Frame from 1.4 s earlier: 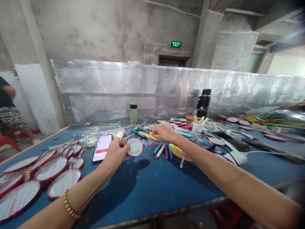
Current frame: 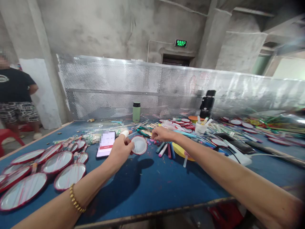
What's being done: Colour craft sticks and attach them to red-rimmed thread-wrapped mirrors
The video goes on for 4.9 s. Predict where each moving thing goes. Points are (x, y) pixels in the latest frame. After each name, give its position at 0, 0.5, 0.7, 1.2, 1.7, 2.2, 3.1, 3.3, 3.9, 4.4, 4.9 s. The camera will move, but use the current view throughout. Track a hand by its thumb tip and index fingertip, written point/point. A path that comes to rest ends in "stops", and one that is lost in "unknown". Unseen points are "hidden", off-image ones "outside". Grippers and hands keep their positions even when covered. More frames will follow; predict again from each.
small round red-rimmed mirror: (139, 145) (139, 145) (139, 145) (139, 145) (139, 145) (140, 145) (140, 139) (142, 140) (143, 141) (145, 146) (143, 146)
left hand: (135, 143)/(134, 133) (135, 143)/(134, 132) (135, 143)/(134, 133) (135, 143)/(134, 132) (135, 143)/(134, 133) (135, 144)/(135, 133) (143, 138)/(143, 129) (145, 139)/(144, 132) (148, 141)/(148, 130) (148, 143)/(149, 132) (145, 143)/(148, 133)
right hand: (152, 142)/(152, 139) (151, 140)/(152, 138) (149, 143)/(149, 140) (151, 140)/(152, 137) (153, 140)/(154, 136) (152, 134)/(153, 133) (148, 149)/(153, 155) (148, 151)/(152, 156) (148, 152)/(151, 157) (157, 142)/(156, 146) (151, 177)/(141, 182)

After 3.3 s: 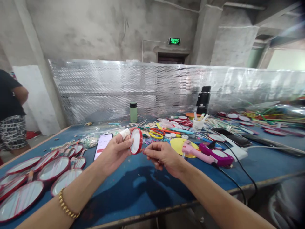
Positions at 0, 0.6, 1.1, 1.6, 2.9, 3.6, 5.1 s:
small round red-rimmed mirror: (136, 141) (137, 142) (139, 146) (136, 146) (142, 154) stops
thin pink rubber band: (142, 151) (142, 152) (148, 146) hidden hidden hidden (138, 152)
left hand: (138, 140)/(139, 132) (140, 141)/(142, 130) (141, 143)/(143, 132) (138, 144)/(142, 133) (137, 148)/(140, 140) (135, 147)/(137, 145) (137, 147)/(137, 140)
right hand: (143, 151)/(148, 155) (142, 152)/(147, 157) (151, 142)/(151, 146) (145, 177)/(137, 183) (142, 166)/(143, 147) (136, 169)/(144, 153) (133, 160)/(137, 146)

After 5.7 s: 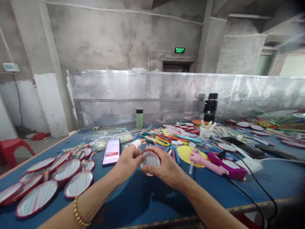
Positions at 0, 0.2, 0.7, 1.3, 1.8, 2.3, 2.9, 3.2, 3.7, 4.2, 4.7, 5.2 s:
small round red-rimmed mirror: (150, 162) (150, 162) (146, 153) (144, 150) (146, 153) (147, 156) (148, 158) (143, 154) (139, 150) stops
thin pink rubber band: (148, 161) (148, 162) (145, 152) (141, 150) (143, 153) (145, 156) hidden hidden hidden hidden hidden hidden
left hand: (147, 156)/(143, 154) (147, 155)/(141, 156) (142, 147)/(138, 134) (139, 144)/(135, 134) (141, 146)/(138, 134) (143, 147)/(142, 137) (144, 151)/(145, 141) (138, 150)/(138, 140) (135, 146)/(133, 138) stops
right hand: (141, 168)/(144, 152) (141, 168)/(143, 154) (146, 154)/(143, 160) (141, 163)/(139, 158) (144, 165)/(140, 158) (151, 152)/(150, 152) (157, 146)/(151, 143) (161, 135)/(162, 137) (155, 147)/(155, 143) (156, 143)/(156, 139) (156, 144)/(156, 140) (158, 145)/(159, 141)

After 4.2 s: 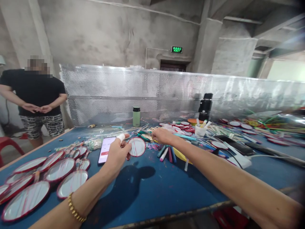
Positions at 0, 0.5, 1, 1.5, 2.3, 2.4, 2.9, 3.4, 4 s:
right hand: (152, 141)/(152, 137) (153, 142)/(153, 138) (155, 143)/(155, 139) (149, 145)/(149, 141) (154, 148)/(155, 144) (154, 148)/(154, 144) (156, 146)/(156, 143) (154, 148)/(154, 144) (154, 141)/(154, 139)

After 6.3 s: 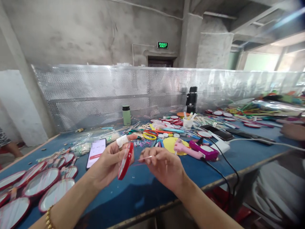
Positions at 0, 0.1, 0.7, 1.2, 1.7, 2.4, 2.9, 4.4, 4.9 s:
small round red-rimmed mirror: (126, 160) (126, 161) (132, 150) (134, 153) (134, 155) (130, 151) (129, 150) (131, 151) (136, 157)
thin pale rubber band: (145, 158) (146, 157) (154, 148) (135, 150) (135, 152) hidden hidden hidden hidden
left hand: (132, 151)/(135, 136) (132, 151)/(136, 136) (128, 143)/(124, 134) (130, 146)/(126, 135) (129, 147)/(126, 137) (126, 143)/(122, 134) (124, 143)/(120, 135) (127, 143)/(123, 135) (133, 147)/(132, 139)
right hand: (155, 158)/(157, 165) (160, 156)/(164, 165) (148, 155)/(147, 139) (127, 162)/(131, 141) (127, 158)/(128, 148) (127, 159)/(126, 154) (129, 165)/(129, 152) (141, 159)/(139, 148) (142, 144)/(137, 146)

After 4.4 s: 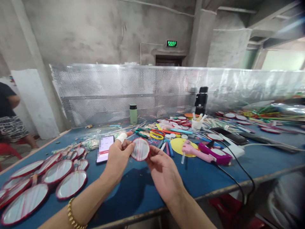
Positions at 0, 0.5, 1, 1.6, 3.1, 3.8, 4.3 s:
small round red-rimmed mirror: (140, 149) (146, 156) (145, 157) stops
left hand: (137, 141)/(132, 133) (143, 145)/(141, 137) (143, 145)/(141, 143) (143, 145)/(140, 136) (144, 146)/(140, 135) (144, 146)/(141, 138) (143, 146)/(141, 146)
right hand: (150, 158)/(149, 147) (152, 143)/(146, 144) (151, 150)/(147, 148) (151, 152)/(151, 149) stops

